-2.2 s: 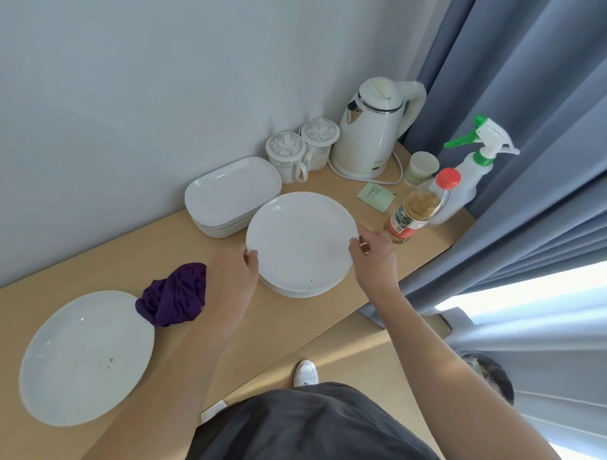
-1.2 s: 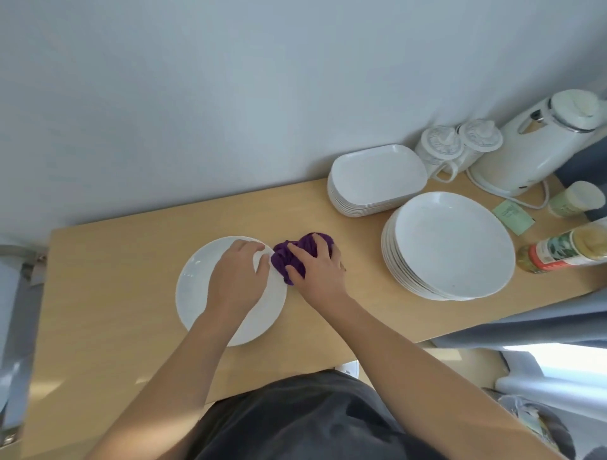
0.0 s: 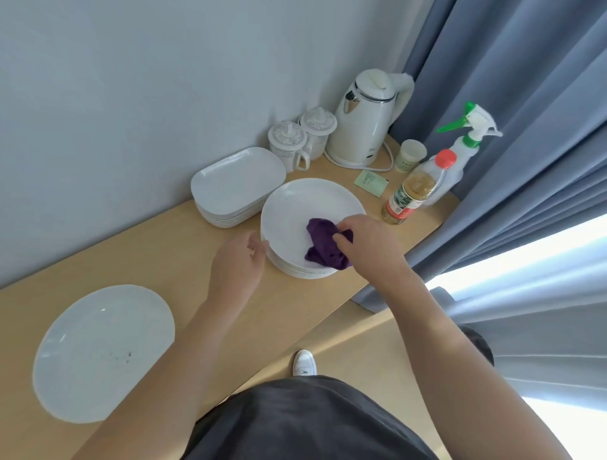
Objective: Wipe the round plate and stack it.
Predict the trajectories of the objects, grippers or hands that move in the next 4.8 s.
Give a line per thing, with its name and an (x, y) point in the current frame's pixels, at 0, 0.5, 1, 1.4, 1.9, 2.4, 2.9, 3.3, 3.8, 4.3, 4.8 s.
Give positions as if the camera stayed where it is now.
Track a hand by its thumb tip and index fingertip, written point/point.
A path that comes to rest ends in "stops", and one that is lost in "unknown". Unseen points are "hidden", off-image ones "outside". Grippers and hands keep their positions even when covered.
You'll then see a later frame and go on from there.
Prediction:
purple cloth: (325, 244) (308, 221) (270, 195) (235, 211) (203, 280) (198, 281) (184, 302) (104, 382) (103, 361) (50, 359) (123, 374)
white round plate: (103, 353) (103, 353) (103, 353) (103, 353) (103, 353) (103, 353) (103, 353) (103, 353) (110, 350) (123, 340) (123, 350)
left hand: (263, 239)/(258, 243) (269, 238)/(272, 241) (269, 238)/(267, 249) (221, 251)/(230, 246) (193, 273)/(202, 261) (171, 249)/(169, 234) (153, 311)/(154, 305) (46, 381)/(47, 369) (21, 383)/(28, 390) (28, 374)/(38, 354) (23, 375)/(53, 353)
right hand: (339, 234)/(337, 234) (313, 241)/(306, 222) (272, 220)/(274, 196) (245, 228)/(245, 207) (203, 296)/(217, 261) (218, 289)/(230, 280) (204, 295)/(196, 291) (109, 338)/(120, 330) (108, 374)/(142, 318) (71, 375)/(73, 334) (135, 378)/(145, 345)

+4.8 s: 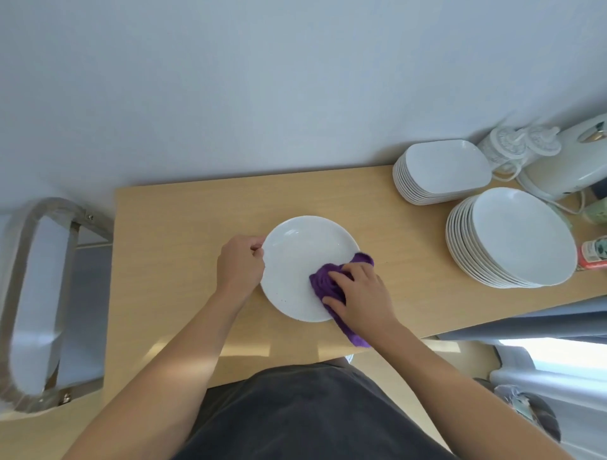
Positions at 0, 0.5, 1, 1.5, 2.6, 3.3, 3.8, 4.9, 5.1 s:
purple cloth: (339, 289) (280, 259) (312, 287) (357, 267) (353, 270) (335, 256) (309, 276) (387, 274) (391, 271)
left hand: (253, 253)/(273, 246) (252, 254)/(263, 244) (250, 263)/(261, 260) (252, 264)/(265, 260) (254, 263)/(265, 260) (253, 264)/(264, 258) (250, 264)/(259, 258) (315, 311)/(325, 298) (316, 318)/(330, 301)
right hand: (326, 296)/(331, 273) (277, 281)/(270, 253) (304, 311)/(291, 294) (359, 261)/(359, 245) (349, 285)/(346, 271) (340, 249)/(338, 234) (305, 293)/(299, 274) (396, 269)/(385, 265) (401, 267)/(393, 267)

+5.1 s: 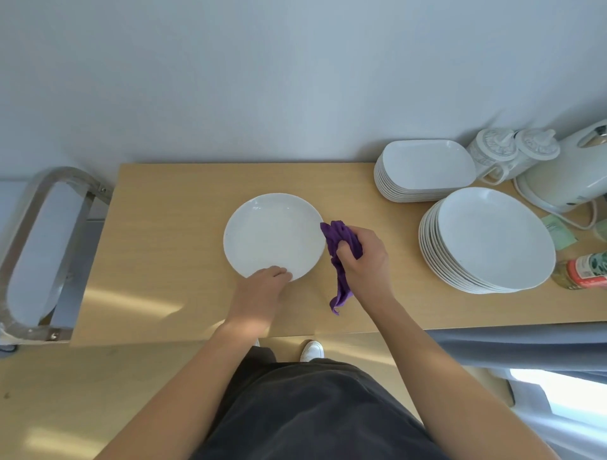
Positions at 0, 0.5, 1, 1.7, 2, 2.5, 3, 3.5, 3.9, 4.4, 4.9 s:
purple cloth: (341, 254) (275, 189) (264, 184) (262, 260) (275, 258) stops
white round plate: (275, 238) (246, 203) (211, 200) (238, 184) (265, 200) (390, 222) (505, 230) (499, 236) (498, 235) (494, 234) (483, 236)
stack of white round plates: (493, 239) (493, 239) (493, 239) (493, 239) (493, 239) (493, 239) (493, 239) (493, 239) (482, 241) (479, 240) (468, 241)
left hand: (270, 293)/(286, 280) (247, 181)/(261, 179) (206, 177)/(220, 182) (212, 188)/(215, 200) (251, 238)/(270, 229) (340, 200)/(328, 183) (445, 212)/(438, 224) (445, 222)/(439, 234) (455, 223)/(453, 201) (460, 228)/(457, 219) (451, 236)/(432, 247)
right hand: (345, 247)/(338, 247) (278, 191)/(277, 156) (250, 178)/(254, 153) (256, 253)/(260, 234) (315, 196)/(337, 201) (455, 248)/(468, 224) (568, 261)/(568, 231) (553, 262)/(546, 239) (553, 250)/(554, 232) (538, 228)/(531, 220) (528, 231)/(518, 230)

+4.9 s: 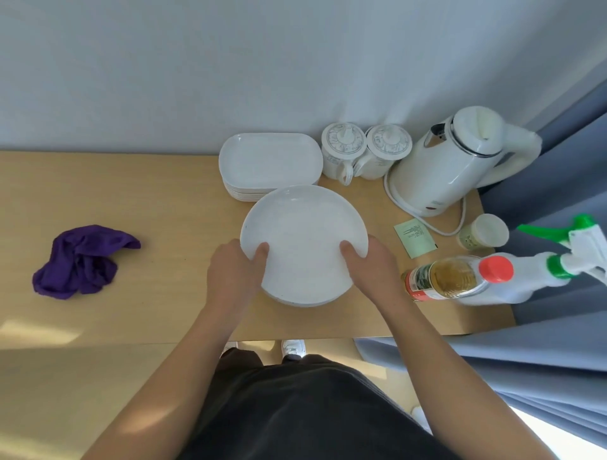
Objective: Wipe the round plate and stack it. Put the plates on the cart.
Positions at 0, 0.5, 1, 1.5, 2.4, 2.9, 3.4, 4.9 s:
white round plate: (303, 244) (305, 242) (304, 244) (303, 243) (204, 255) outside outside outside
stack of white round plates: (303, 247) (305, 245) (304, 246) (303, 244) (207, 259) outside outside outside
left hand: (261, 243)/(250, 253) (261, 240)/(250, 251) (262, 243)/(251, 250) (257, 245)/(244, 246) (150, 280)/(143, 276) outside outside outside
right hand: (348, 240)/(350, 237) (351, 237)/(352, 237) (352, 239)/(350, 240) (353, 237)/(355, 234) (255, 230)/(256, 215) outside outside outside

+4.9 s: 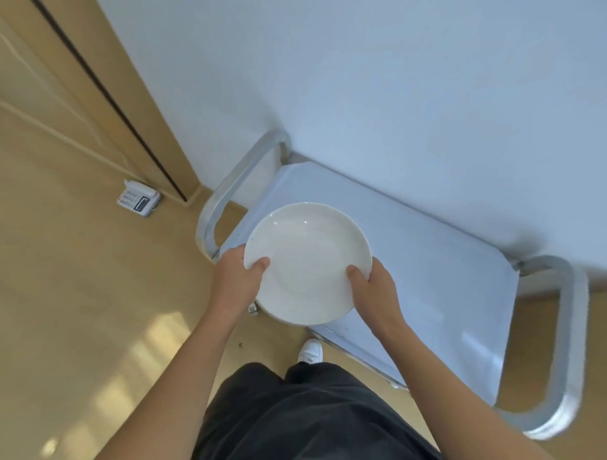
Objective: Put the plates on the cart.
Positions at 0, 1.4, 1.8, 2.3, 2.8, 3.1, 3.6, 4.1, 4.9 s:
white round plate: (307, 263) (313, 190) stops
stack of white round plates: (307, 265) (313, 194) stops
left hand: (265, 257)/(265, 251) (314, 173)/(311, 158) (480, 323)/(480, 321) outside outside outside outside outside outside
right hand: (354, 265)/(351, 256) (359, 203)/(370, 205) (516, 363)/(509, 352) outside outside outside outside outside outside

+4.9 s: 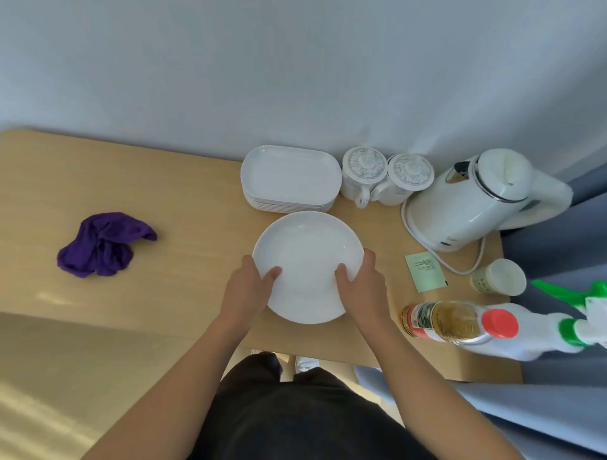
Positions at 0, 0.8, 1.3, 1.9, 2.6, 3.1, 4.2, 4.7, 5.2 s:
stack of white round plates: (308, 267) (123, 313) outside outside outside outside outside stops
left hand: (275, 266)/(254, 264) (64, 340)/(64, 346) outside outside outside outside outside outside outside
right hand: (343, 263)/(360, 250) (178, 281)/(180, 256) outside outside outside outside outside outside outside

